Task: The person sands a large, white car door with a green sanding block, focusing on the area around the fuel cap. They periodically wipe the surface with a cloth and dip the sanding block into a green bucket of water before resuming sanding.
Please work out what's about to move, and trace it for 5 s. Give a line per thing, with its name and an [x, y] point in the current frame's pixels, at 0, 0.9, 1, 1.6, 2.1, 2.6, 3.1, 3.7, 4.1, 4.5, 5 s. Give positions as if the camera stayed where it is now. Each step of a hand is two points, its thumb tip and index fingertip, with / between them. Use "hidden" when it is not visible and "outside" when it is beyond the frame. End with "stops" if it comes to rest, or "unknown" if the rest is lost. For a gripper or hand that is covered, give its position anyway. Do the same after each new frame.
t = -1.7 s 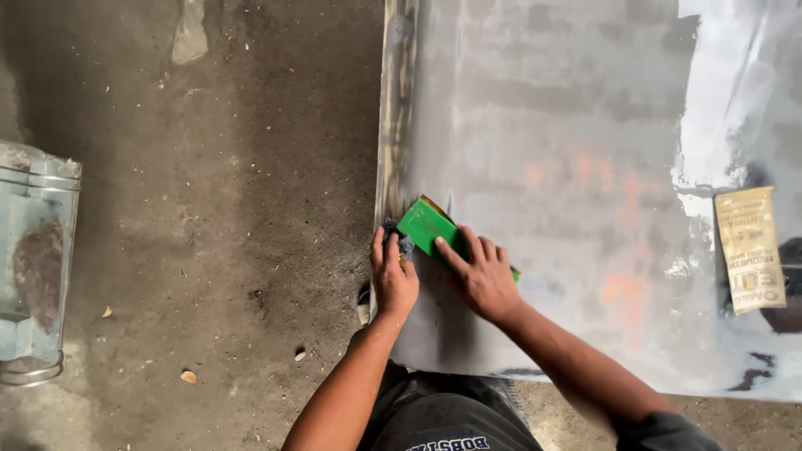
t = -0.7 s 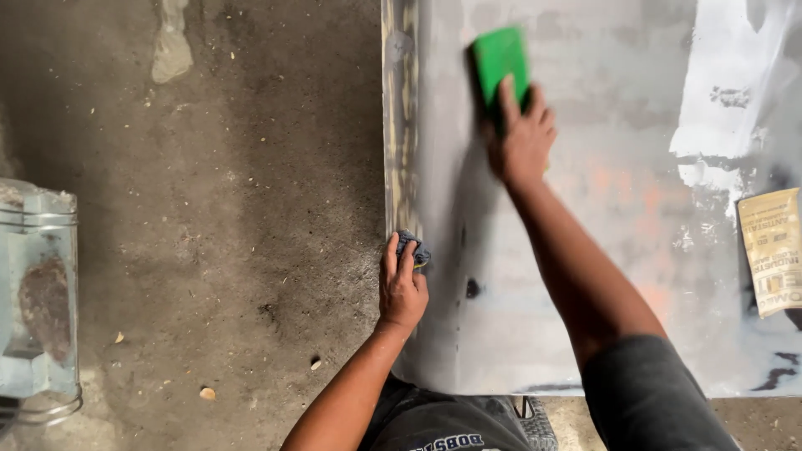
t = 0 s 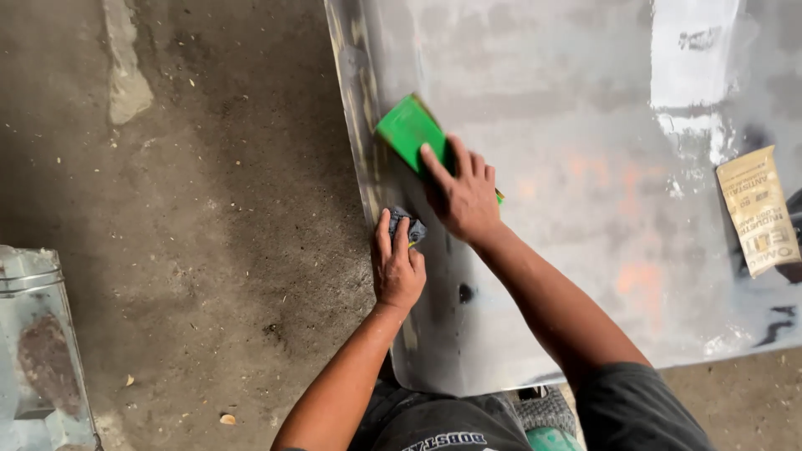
green sanding block with sandpaper: [436, 158] [614, 95] [604, 97] [460, 182] [419, 230] [403, 199] [534, 216] [574, 272] [600, 375] [619, 438] outside
grey and yellow cloth: [405, 227] [406, 225] [405, 226] [407, 258] [403, 266] [410, 269] [420, 104] [478, 320] [511, 305] [594, 411] outside
left hand: [409, 248]/[402, 219] [411, 245]/[404, 216] [411, 244]/[404, 216] [409, 276]/[406, 251] [410, 290]/[405, 267] [414, 295]/[411, 269] [430, 122]/[426, 88] [469, 334]/[499, 327] [500, 319]/[521, 295] [590, 408]/[595, 394] outside
right hand: [431, 194]/[424, 148] [570, 112]/[607, 70] [563, 115]/[601, 72] [452, 211]/[449, 172] [416, 250]/[393, 216] [404, 226]/[376, 195] [510, 243]/[533, 205] [550, 293]/[580, 260] [573, 394]/[596, 364] [632, 449]/[627, 415] outside

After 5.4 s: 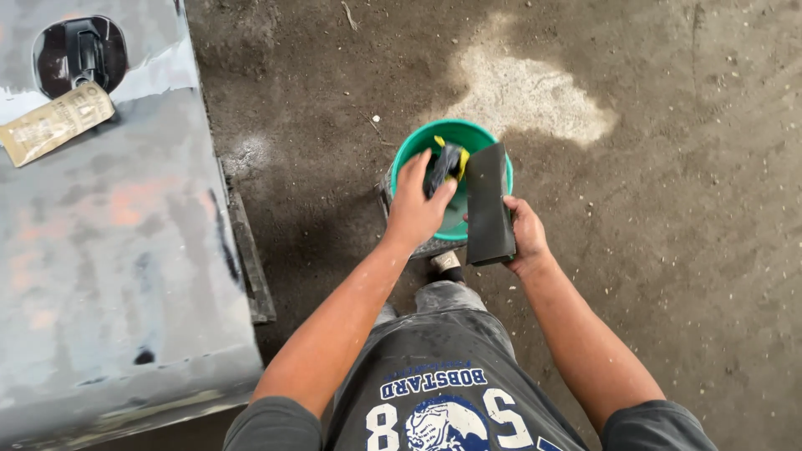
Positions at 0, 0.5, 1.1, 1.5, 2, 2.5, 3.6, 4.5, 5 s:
green sanding block with sandpaper: [490, 204] [465, 188] [469, 185] [471, 188] [480, 197] [486, 189] [485, 198] [436, 225] [425, 235]
grey and yellow cloth: [446, 165] hidden hidden hidden hidden hidden [450, 190] [450, 190] [452, 201]
left hand: [450, 182]/[426, 150] [470, 210]/[465, 212] [470, 209]/[455, 195] [464, 216]/[454, 206] [455, 199]/[497, 189] [474, 194]/[495, 198] [489, 206]/[473, 192] [430, 219]/[426, 215] [421, 231]/[416, 223]
right hand: [507, 200]/[477, 198] [482, 182]/[464, 178] [484, 156]/[473, 153] [492, 148]/[482, 154] [495, 153]/[482, 159] [484, 153]/[485, 144] [490, 154]/[483, 152] [453, 187]/[453, 178] [458, 220]/[454, 213]

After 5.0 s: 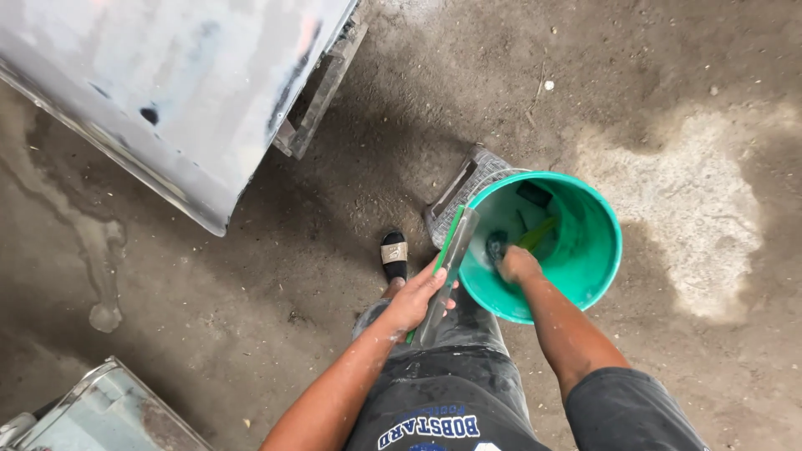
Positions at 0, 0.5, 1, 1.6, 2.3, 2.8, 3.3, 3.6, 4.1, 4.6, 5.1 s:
green sanding block with sandpaper: [444, 276] [430, 265] [332, 252] [167, 244] [120, 196] [20, 195] outside outside outside outside outside
grey and yellow cloth: [511, 244] [530, 257] [465, 187] outside outside outside outside outside outside outside outside
left hand: [442, 272]/[450, 253] [430, 259]/[439, 235] [318, 247]/[341, 227] [140, 241]/[180, 224] [94, 191]/[135, 182] outside/[39, 180] outside outside outside outside outside
right hand: [497, 264]/[502, 253] [537, 282]/[552, 272] [445, 212]/[449, 197] [185, 177]/[197, 144] [192, 169]/[182, 124] [151, 137]/[167, 110] [151, 40]/[179, 5] outside outside outside outside

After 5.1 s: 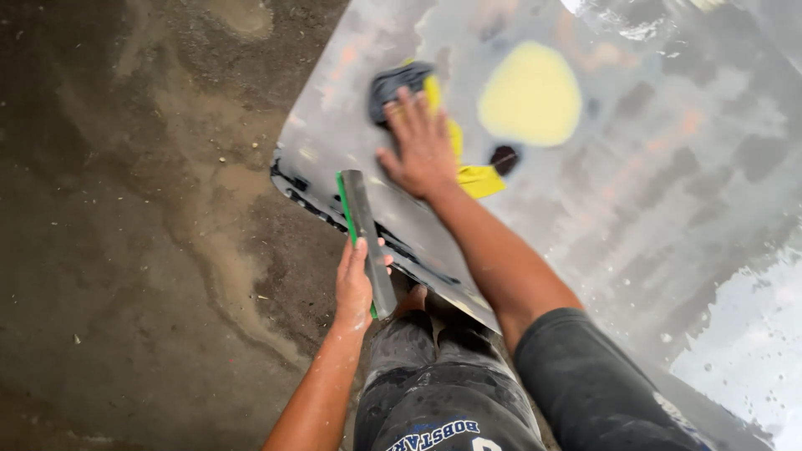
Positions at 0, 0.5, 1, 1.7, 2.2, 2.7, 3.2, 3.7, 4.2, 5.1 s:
green sanding block with sandpaper: [366, 243] [356, 136] [453, 183] [353, 56] [460, 106] [421, 86] [449, 134] [455, 105] [443, 98] [367, 36]
grey and yellow cloth: [420, 115] [583, 176] [623, 167] [615, 141] [639, 125] [635, 129] [633, 130] [635, 128] [633, 126] [626, 122]
left hand: [361, 241]/[370, 225] [378, 154]/[358, 113] [454, 208]/[469, 172] [378, 67]/[354, 21] [463, 148]/[479, 102] [436, 119]/[426, 66] [456, 162]/[464, 118] [465, 136]/[463, 84] [456, 126]/[453, 77] [391, 44]/outside
right hand: [380, 151]/[391, 102] [540, 203]/[569, 168] [571, 175]/[612, 155] [583, 152]/[611, 134] [599, 130]/[637, 124] [590, 133]/[635, 125] [588, 134]/[632, 126] [591, 134]/[634, 125] [586, 136]/[634, 122] [582, 138]/[624, 117]

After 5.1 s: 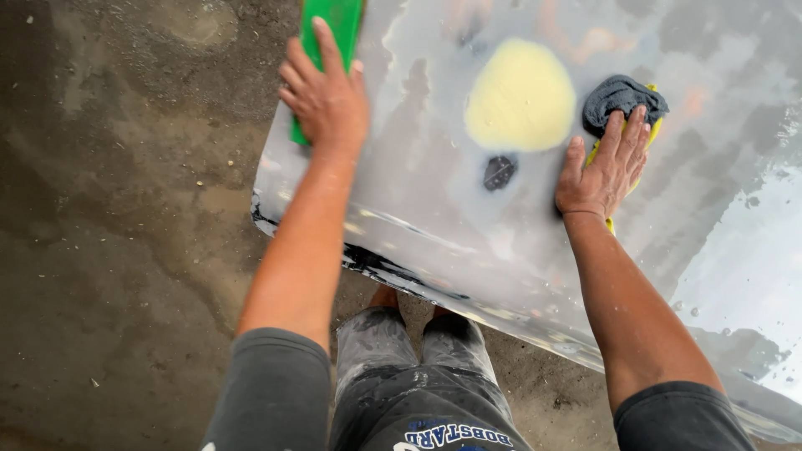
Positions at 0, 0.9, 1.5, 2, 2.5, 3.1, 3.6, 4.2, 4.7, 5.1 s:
green sanding block with sandpaper: [326, 65] [386, 92] [377, 92] [382, 99] [378, 103] [425, 75] [443, 121] [427, 41] [513, 110] [552, 158]
grey and yellow cloth: [623, 121] [624, 120] [619, 116] [621, 122] [619, 120] [620, 121] [622, 124] [664, 119] [710, 135] [695, 117]
left hand: [354, 68]/[316, 23] [419, 116]/[381, 62] [401, 123]/[394, 74] [404, 139]/[401, 83] [403, 120]/[396, 68] [432, 99]/[445, 58] [449, 144]/[477, 110] [435, 67]/[429, 27] [505, 127]/[541, 100] [555, 175]/[586, 137]
right hand: [576, 140]/[619, 111] [574, 141]/[619, 111] [563, 144]/[614, 110] [564, 144]/[613, 111] [565, 142]/[614, 111] [582, 145]/[614, 115] [584, 144]/[619, 114] [617, 145]/[650, 118] [671, 139]/[713, 132] [657, 139]/[695, 115]

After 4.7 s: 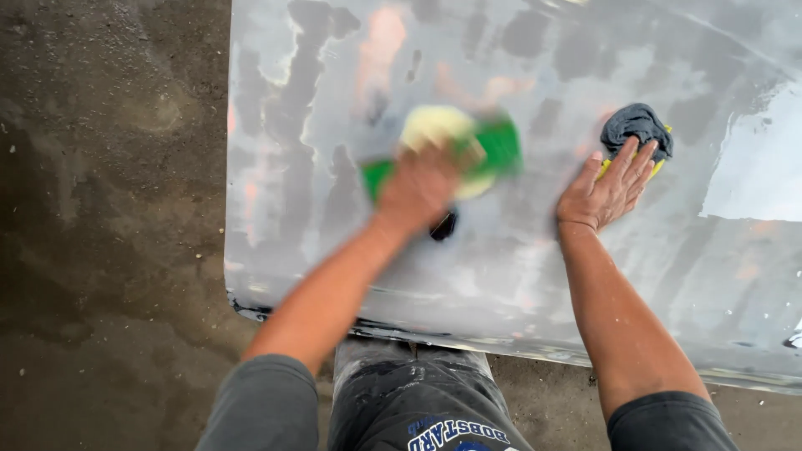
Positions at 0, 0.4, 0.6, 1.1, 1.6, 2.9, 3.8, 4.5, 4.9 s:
green sanding block with sandpaper: [441, 160] [487, 198] [413, 120] [456, 149] [484, 203] [253, 221] [416, 145] [573, 178] [465, 61]
grey and yellow cloth: [634, 142] [614, 129] [644, 133] [645, 133] [645, 131] [458, 39] [648, 179] [747, 176] [747, 177]
left hand: [438, 178]/[465, 146] [495, 212]/[513, 174] [424, 137]/[430, 100] [457, 163]/[484, 129] [499, 223]/[521, 190] [286, 221]/[240, 193] [435, 162]/[428, 115] [589, 201]/[610, 159] [496, 61]/[470, 14]
right hand: [598, 152]/[638, 136] [584, 156]/[615, 125] [608, 148]/[644, 128] [617, 151]/[647, 128] [611, 150]/[645, 127] [419, 75]/[443, 19] [595, 191]/[648, 171] [698, 185]/[746, 167] [695, 187]/[744, 169]

